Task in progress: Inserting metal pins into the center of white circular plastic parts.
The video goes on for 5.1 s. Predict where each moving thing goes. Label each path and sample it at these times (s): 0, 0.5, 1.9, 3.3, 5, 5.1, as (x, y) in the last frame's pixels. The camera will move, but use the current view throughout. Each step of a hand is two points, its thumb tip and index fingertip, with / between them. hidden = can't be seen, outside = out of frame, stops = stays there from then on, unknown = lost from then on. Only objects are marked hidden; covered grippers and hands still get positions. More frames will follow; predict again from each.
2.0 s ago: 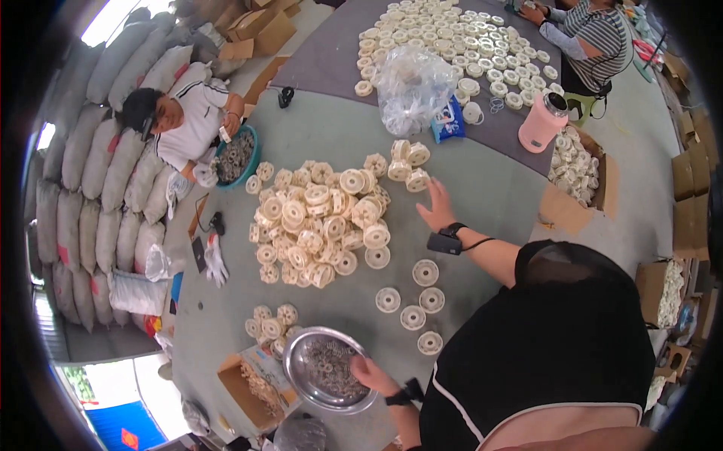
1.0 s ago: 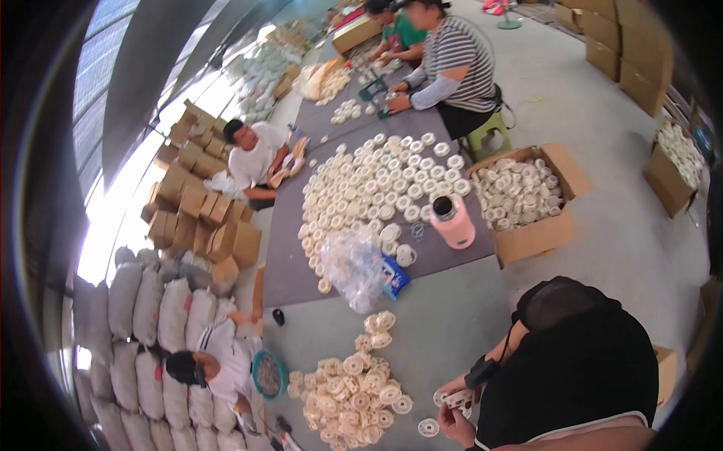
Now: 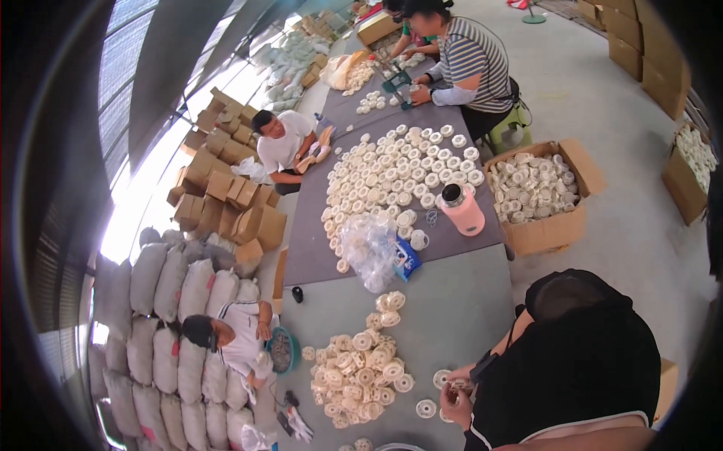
white plastic wheel: (459, 388) (459, 393) (465, 384) (457, 383) (462, 348) (464, 348)
left hand: (459, 390)/(446, 386) (462, 393)/(451, 388) (471, 380)/(453, 375) (456, 386)/(449, 384) (460, 365)/(456, 365) (459, 365)/(456, 365)
right hand: (441, 380)/(443, 392) (444, 378)/(446, 389) (464, 382)/(459, 380) (443, 380)/(443, 383) (448, 347)/(455, 356) (448, 345)/(455, 355)

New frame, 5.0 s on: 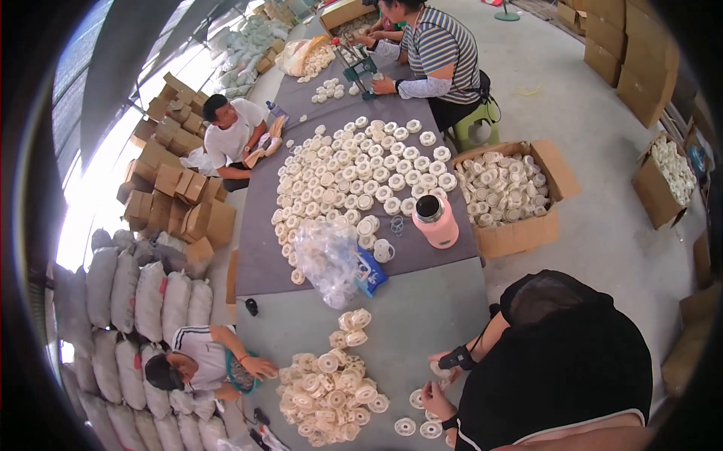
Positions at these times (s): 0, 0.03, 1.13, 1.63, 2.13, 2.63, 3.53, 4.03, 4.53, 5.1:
white plastic wheel: (441, 368) (442, 367) (408, 334) (413, 347) stops
white plastic wheel: (356, 338) (356, 338) (356, 338) (356, 338) (356, 338) (367, 345) (401, 358) (410, 401) (433, 392) (428, 383)
white plastic wheel: (348, 321) (348, 321) (348, 321) (348, 321) (348, 321) hidden hidden (408, 390) (442, 361) hidden
white plastic wheel: (361, 319) (361, 319) (361, 319) (361, 319) (361, 319) hidden hidden (414, 386) (447, 365) (447, 337)
spoked plastic insert with metal pins: hidden hidden (440, 380) (440, 380) (458, 387) outside outside hidden hidden hidden
left hand: (439, 382)/(433, 382) (438, 383)/(433, 382) (430, 398)/(425, 397) (448, 385)/(447, 393) (458, 392)/(459, 395) outside outside (408, 418)/(398, 410) (433, 399)/(427, 392) (436, 383)/(424, 383)
right hand: (424, 365)/(432, 374) (424, 363)/(432, 372) (403, 320)/(401, 336) (404, 343)/(408, 345) (357, 325)/(348, 304) (370, 340)/(358, 331) (393, 352)/(392, 344) (406, 381)/(407, 388) (438, 360)/(441, 366) (419, 350)/(407, 337)

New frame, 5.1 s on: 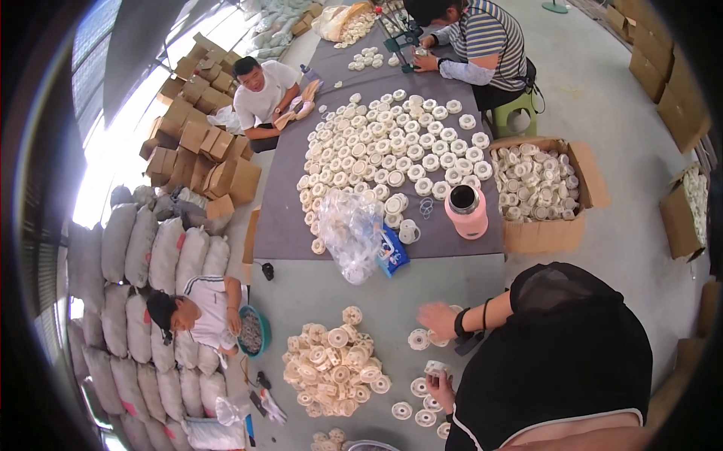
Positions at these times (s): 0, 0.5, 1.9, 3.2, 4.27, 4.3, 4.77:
white plastic wheel: (436, 369) (447, 348) (452, 363) (438, 373) (461, 351) (459, 351) (453, 352)
white plastic wheel: (462, 328) (466, 300) stops
spoked plastic insert with metal pins: hidden hidden hidden (438, 375) (392, 440) (391, 445) hidden
left hand: (444, 371)/(432, 368) (445, 360)/(430, 357) (459, 366)/(447, 360) (446, 383)/(422, 376) (385, 443)/(391, 436) (382, 448)/(388, 441) outside
right hand: (435, 335)/(426, 319) (427, 351)/(432, 352) (429, 360)/(443, 374) (427, 358)/(424, 368) (451, 336)/(447, 348) (450, 336)/(446, 349) (443, 343)/(440, 352)

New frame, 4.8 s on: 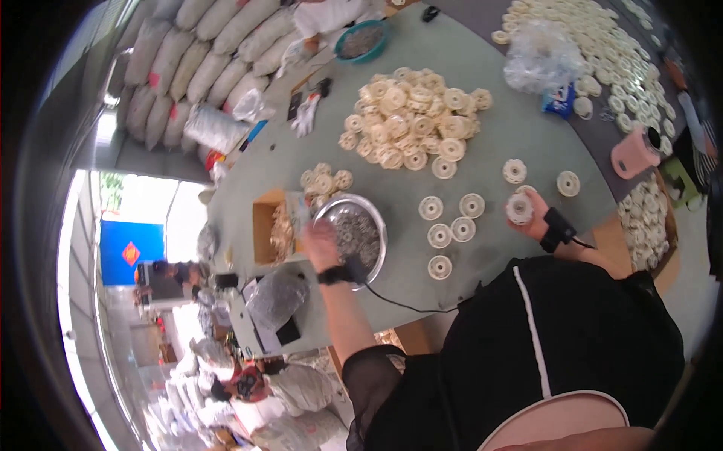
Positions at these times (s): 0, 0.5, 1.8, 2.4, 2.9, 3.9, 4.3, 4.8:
white plastic wheel: (520, 209) (507, 212) (455, 212) stops
white plastic wheel: (521, 197) (521, 197) (482, 217) (479, 219) (481, 210) (487, 216) (501, 215) (517, 214)
left hand: (309, 228)/(318, 224) (486, 219)/(496, 222) (492, 222)/(490, 207) (490, 224)/(488, 209) (496, 215)/(491, 203) (483, 214)/(477, 205) (497, 223)/(494, 224) (478, 222)/(475, 220)
right hand: (522, 192)/(511, 196) (497, 215)/(497, 203) (510, 211)/(501, 216) (473, 210)/(470, 206) (477, 200)/(476, 190) (477, 208)/(474, 204) (489, 203)/(486, 213) (509, 203)/(508, 209)

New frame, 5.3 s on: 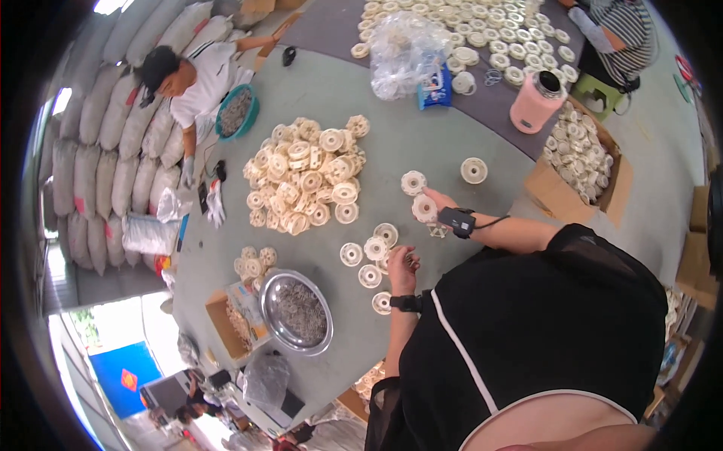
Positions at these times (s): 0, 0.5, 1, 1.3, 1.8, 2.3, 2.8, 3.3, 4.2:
white plastic wheel: (425, 207) (350, 263) (349, 258) (356, 247) stops
white plastic wheel: (473, 170) (473, 170) (472, 171) (472, 172) (470, 198) (457, 188) (414, 240) (407, 260) (436, 268)
spoked plastic insert with metal pins: (437, 229) (437, 229) (437, 229) (437, 229) (427, 235) (280, 308) hidden hidden hidden
left hand: (404, 247)/(407, 243) (356, 273)/(363, 271) (355, 266)/(355, 264) (404, 248)/(399, 241) (439, 240)/(427, 233) (295, 303)/(303, 304) (364, 259)/(372, 260) (397, 250)/(403, 247) (438, 274)/(422, 256)
right hand: (425, 190)/(419, 202) (432, 198)/(429, 202) (464, 181)/(463, 160) (472, 179)/(471, 155) (473, 207)/(466, 181) (456, 195)/(458, 169) (422, 249)/(413, 220) (407, 271)/(397, 243) (422, 247)/(423, 255)

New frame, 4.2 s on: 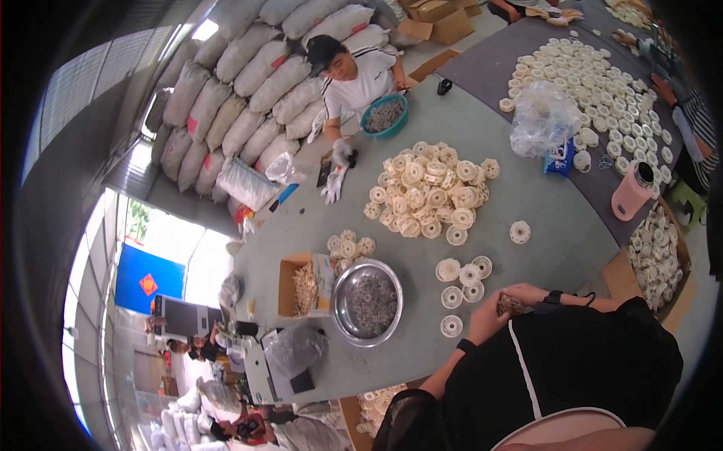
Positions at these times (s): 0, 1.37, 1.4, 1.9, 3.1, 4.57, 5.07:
white plastic wheel: (509, 304) (516, 288) (516, 287) (513, 291) (512, 293) (506, 293) (518, 274)
left hand: (508, 311)/(502, 291) (510, 292)/(508, 276) (510, 292)/(508, 275) (509, 294)/(507, 283) (507, 291)/(502, 290) (509, 300)/(502, 281) (495, 294)/(488, 291)
right hand: (503, 286)/(500, 295) (517, 264)/(506, 272) (517, 263)/(506, 270) (513, 269)/(501, 280) (511, 271)/(504, 280) (509, 271)/(502, 278) (563, 259)/(558, 265)

